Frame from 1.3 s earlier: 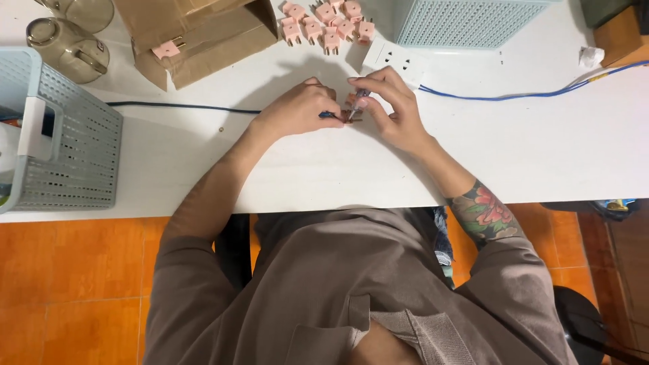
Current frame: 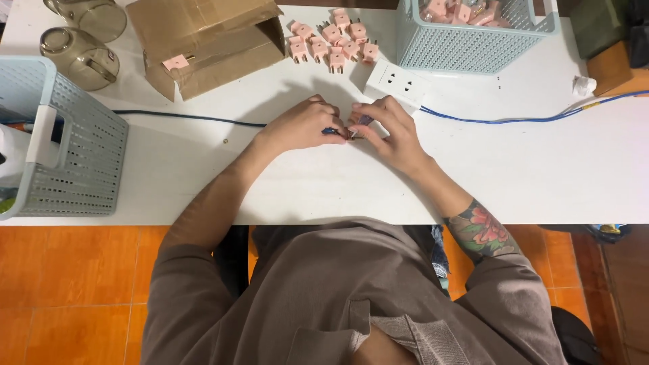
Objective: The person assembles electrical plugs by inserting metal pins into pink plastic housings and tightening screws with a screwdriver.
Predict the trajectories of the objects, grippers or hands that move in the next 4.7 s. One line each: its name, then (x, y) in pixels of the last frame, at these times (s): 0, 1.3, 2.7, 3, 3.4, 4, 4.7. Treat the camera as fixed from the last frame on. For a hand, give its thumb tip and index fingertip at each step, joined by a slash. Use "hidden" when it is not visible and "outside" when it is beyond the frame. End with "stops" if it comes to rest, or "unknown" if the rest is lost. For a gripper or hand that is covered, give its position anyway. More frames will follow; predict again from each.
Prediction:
small clear-handled screwdriver: (361, 124) (360, 122) (359, 126) (359, 125) (359, 125) (382, 97) (366, 104)
right hand: (353, 126)/(353, 105) (365, 120)/(353, 103) (358, 128)/(350, 114) (364, 123)/(352, 110) (357, 128)/(351, 114) (393, 94)/(392, 76) (376, 116)/(368, 97)

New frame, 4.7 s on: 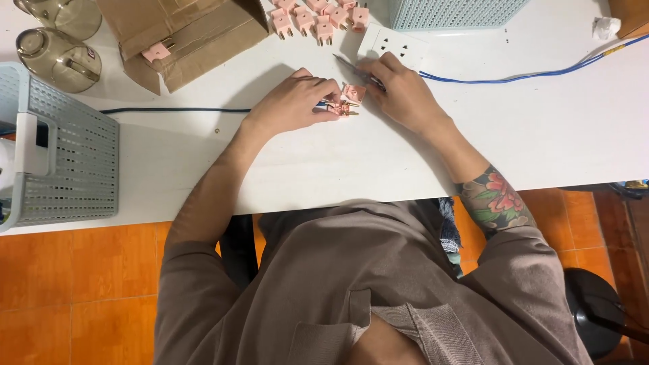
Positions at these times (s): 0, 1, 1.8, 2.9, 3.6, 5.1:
dark blue electrical cable: (204, 108) (194, 109) (173, 108) (191, 108) (188, 107) (200, 106)
left hand: (337, 115)/(330, 102) (340, 120)/(334, 106) (336, 116)/(330, 103) (333, 118)/(329, 104) (328, 107)/(327, 100) (338, 106)/(339, 89)
right hand: (371, 86)/(360, 66) (345, 115)/(349, 103) (341, 112)/(338, 107) (342, 112)/(347, 93) (338, 116)/(341, 95) (361, 90)/(360, 67)

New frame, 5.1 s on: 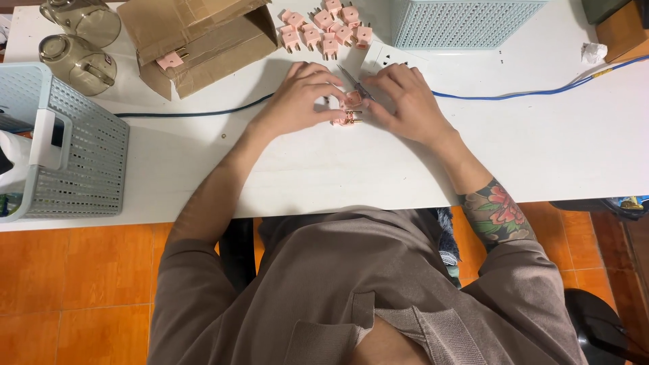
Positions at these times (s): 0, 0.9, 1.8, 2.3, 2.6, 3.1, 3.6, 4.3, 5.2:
small clear-handled screwdriver: (358, 86) (357, 83) (386, 79) (368, 97) (370, 95) (360, 98) stops
right hand: (366, 103)/(366, 82) (365, 105)/(364, 89) (405, 75)/(402, 44) (373, 92)/(371, 81) (373, 93)/(371, 79) (359, 100)/(353, 78) (360, 96)/(356, 75) (370, 90)/(357, 69) (368, 92)/(357, 78)

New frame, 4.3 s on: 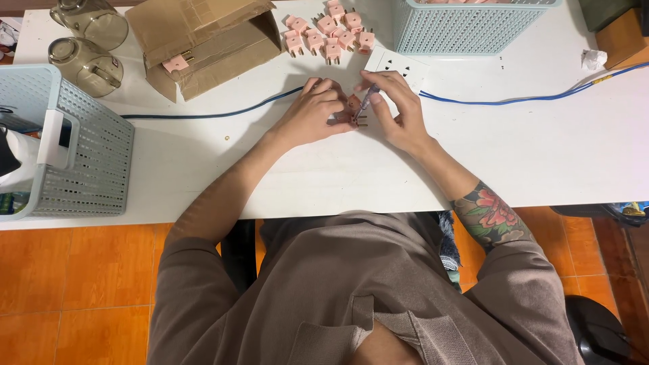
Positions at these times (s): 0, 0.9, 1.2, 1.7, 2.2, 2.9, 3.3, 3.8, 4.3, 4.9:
small clear-handled screwdriver: (365, 100) (364, 102) (362, 102) (361, 104) (360, 103) (365, 107) (373, 89) (361, 83) (349, 91) (338, 95)
open pink plug body with metal pins: (350, 120) (350, 120) (350, 119) (349, 118) (349, 119) (349, 119) (347, 121) (329, 85) (322, 64) (324, 74)
left hand: (354, 128)/(345, 116) (355, 128)/(349, 116) (355, 129)/(347, 116) (356, 129)/(347, 116) (356, 126)/(348, 116) (356, 128)/(345, 116) (355, 132)/(347, 115) (341, 97)/(334, 82) (332, 74)/(332, 53) (330, 76)/(329, 59)
right hand: (372, 94)/(359, 73) (370, 96)/(359, 82) (369, 96)/(359, 82) (364, 101)/(362, 80) (366, 99)/(360, 79) (362, 102)/(361, 83) (386, 83)/(389, 69) (378, 84)/(386, 80) (372, 101)/(366, 94) (350, 111)/(345, 104)

